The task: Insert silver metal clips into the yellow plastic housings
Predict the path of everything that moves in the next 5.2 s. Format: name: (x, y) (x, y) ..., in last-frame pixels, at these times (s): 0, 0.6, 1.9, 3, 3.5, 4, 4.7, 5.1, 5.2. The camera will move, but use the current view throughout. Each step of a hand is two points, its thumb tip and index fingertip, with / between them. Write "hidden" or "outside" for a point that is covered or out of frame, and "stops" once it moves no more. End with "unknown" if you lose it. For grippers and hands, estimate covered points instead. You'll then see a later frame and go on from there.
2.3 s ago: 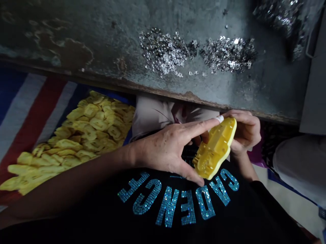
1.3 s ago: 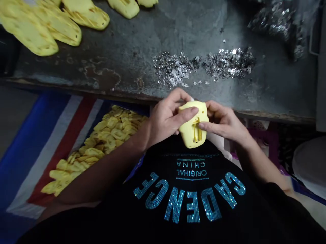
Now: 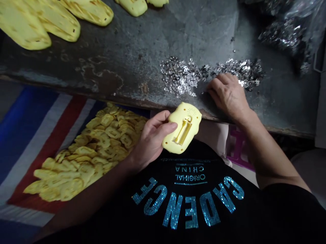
yellow plastic housing: (182, 127) (194, 143) (197, 150) (209, 141) (202, 133) (206, 130) (219, 144) (208, 137) (204, 131)
left hand: (182, 123)/(172, 127) (198, 135)/(185, 137) (203, 141)/(189, 141) (209, 166)/(213, 137) (203, 153)/(207, 138) (202, 160)/(202, 115) (214, 167)/(217, 147) (206, 161)/(203, 140) (202, 154)/(199, 123)
right hand: (207, 91)/(207, 94) (204, 143)/(208, 136) (196, 150)/(206, 132) (211, 140)/(218, 126) (205, 132)/(211, 116) (206, 137)/(225, 114) (219, 148)/(248, 137) (211, 138)/(219, 121) (213, 129)/(219, 107)

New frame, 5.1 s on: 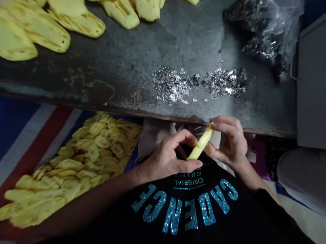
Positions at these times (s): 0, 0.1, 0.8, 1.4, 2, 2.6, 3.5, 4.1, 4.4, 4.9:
yellow plastic housing: (201, 143) (197, 137) (180, 127) (173, 127) (174, 127) (178, 128) (185, 142) (184, 142) (187, 144) (200, 140)
small silver metal clip: hidden hidden hidden hidden hidden hidden (195, 133) (194, 136) (202, 135) (206, 137)
left hand: (200, 166)/(197, 145) (196, 160)/(192, 129) (171, 126)/(177, 113) (163, 123)/(171, 119) (160, 123)/(171, 120) (162, 119)/(176, 118) (175, 127)/(191, 128) (173, 126)/(191, 130) (181, 133)/(189, 132) (208, 152)/(198, 127)
right hand: (204, 144)/(209, 127) (205, 134)/(210, 114) (222, 103)/(222, 104) (198, 87)/(196, 87) (199, 95)/(197, 96) (207, 113)/(203, 110) (199, 136)/(195, 139) (203, 140)/(193, 143) (206, 137)/(202, 140) (204, 136)/(205, 142)

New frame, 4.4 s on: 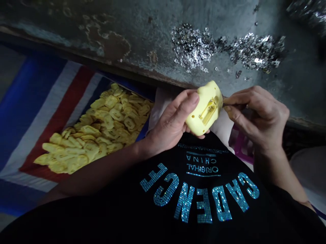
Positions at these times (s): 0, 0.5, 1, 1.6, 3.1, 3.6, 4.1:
yellow plastic housing: (205, 108) (220, 106) (219, 112) (218, 113) (223, 116) (225, 115) (247, 119)
small silver metal clip: (222, 103) (226, 107) (230, 112) (224, 111) hidden hidden hidden
left hand: (204, 87)/(207, 99) (231, 115)/(219, 95) (224, 105)/(220, 99) (227, 108)/(221, 104) (231, 124)/(224, 105) (234, 146)/(231, 118) (235, 160)/(253, 109)
right hand: (226, 106)/(222, 108) (223, 106)/(222, 115) (228, 114)/(233, 114) (223, 114)/(227, 111) (227, 118)/(230, 94) (218, 121)/(223, 97) (240, 122)/(259, 89)

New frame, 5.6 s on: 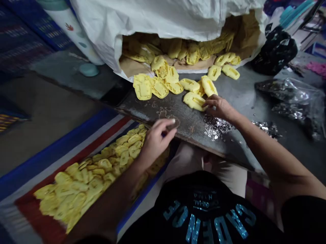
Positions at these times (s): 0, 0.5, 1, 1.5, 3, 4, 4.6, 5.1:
yellow plastic housing: (195, 102) (191, 99) (197, 139) (219, 168) (230, 178) (230, 178) (231, 178) (234, 179)
small silver metal clip: hidden hidden hidden (251, 157) (244, 172) (244, 171) (248, 173) (246, 171)
left hand: (175, 128)/(175, 122) (185, 96)/(181, 97) (197, 143)/(190, 134) (220, 165)/(207, 159) (231, 179)/(219, 178) (229, 177)/(218, 177) (231, 179)/(218, 178) (236, 182)/(221, 179)
right hand: (208, 110)/(203, 108) (267, 150)/(263, 147) (244, 143)/(242, 141) (255, 159)/(250, 158) (246, 177)/(241, 175) (250, 177)/(244, 169) (250, 177)/(247, 172) (252, 182)/(248, 179)

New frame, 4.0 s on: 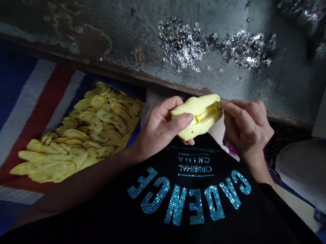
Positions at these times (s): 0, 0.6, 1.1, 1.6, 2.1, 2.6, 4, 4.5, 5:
yellow plastic housing: (198, 117) (199, 116) (202, 116) (208, 117) (227, 147) (229, 144) (178, 113) (183, 110) (186, 109)
left hand: (195, 115)/(184, 119) (197, 117)/(183, 120) (203, 119)/(186, 121) (209, 139)/(196, 135) (203, 180)/(237, 125) (212, 180)/(239, 129) (177, 112)/(179, 109) (179, 105)/(185, 101) (183, 104)/(187, 101)
right hand: (225, 113)/(218, 102) (226, 112)/(220, 105) (227, 117)/(222, 113) (221, 115)/(222, 100) (233, 131)/(242, 117) (230, 129)/(242, 113) (231, 92)/(226, 84) (224, 87)/(217, 89) (221, 84)/(219, 88)

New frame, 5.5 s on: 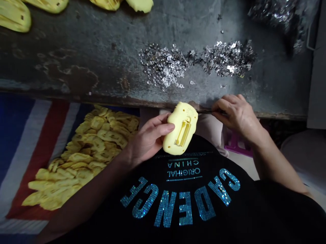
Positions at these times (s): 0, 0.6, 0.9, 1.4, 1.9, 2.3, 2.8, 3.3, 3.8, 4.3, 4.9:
yellow plastic housing: (180, 128) (184, 138) (186, 141) (190, 141) (189, 141) (187, 141) (189, 146) (191, 144) (190, 145) (190, 146) (193, 147)
small silver metal clip: hidden (194, 126) (199, 131) (199, 130) (195, 131) (194, 131) (196, 133) (195, 133) (195, 134) (197, 135) (199, 134)
left hand: (177, 124)/(182, 121) (182, 135)/(180, 124) (184, 133)/(183, 124) (190, 134)/(185, 125) (185, 133)/(185, 127) (177, 128)/(183, 126) (182, 135)/(185, 130) (184, 132)/(186, 127) (182, 133)/(186, 129) (184, 138)/(186, 131) (187, 135)/(189, 131)
right hand: (213, 109)/(213, 112) (195, 126)/(198, 128) (200, 134)/(202, 133) (197, 133)/(204, 133) (193, 133)/(200, 133) (199, 133)/(200, 133) (192, 133)/(201, 136) (195, 134)/(199, 134) (199, 137)/(195, 137) (194, 138)/(203, 138) (197, 137)/(205, 139)

